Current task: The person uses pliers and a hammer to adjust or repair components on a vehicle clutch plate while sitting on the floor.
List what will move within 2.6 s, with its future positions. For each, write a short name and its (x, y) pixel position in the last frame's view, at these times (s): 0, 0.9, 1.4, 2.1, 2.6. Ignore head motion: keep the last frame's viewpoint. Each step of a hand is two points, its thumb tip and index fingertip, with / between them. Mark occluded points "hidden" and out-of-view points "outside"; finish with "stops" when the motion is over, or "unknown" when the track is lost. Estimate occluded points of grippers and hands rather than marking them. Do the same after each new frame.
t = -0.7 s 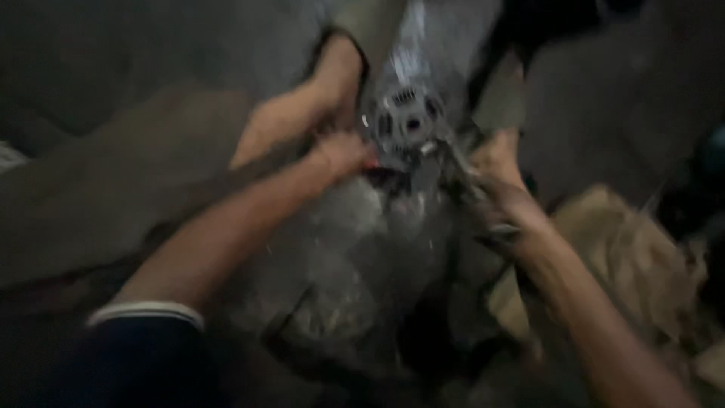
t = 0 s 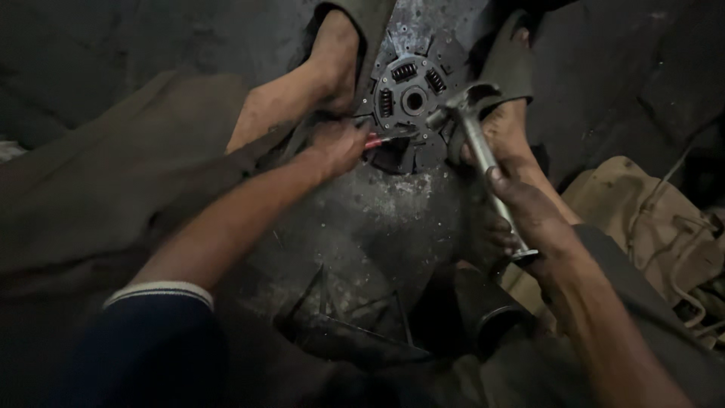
metal claw hammer: (480, 153) (501, 118) (515, 95) (508, 97) (421, 155)
red-handled pliers: (383, 138) (384, 143) (375, 149) (379, 149) (365, 163)
left hand: (362, 142)/(365, 132) (368, 149)/(364, 135) (366, 152)/(360, 143) (366, 158)/(359, 147) (371, 157)/(359, 146)
right hand: (488, 174)/(493, 199) (445, 165)/(449, 189) (523, 131)/(512, 168) (497, 121)/(480, 140) (456, 113)/(437, 133)

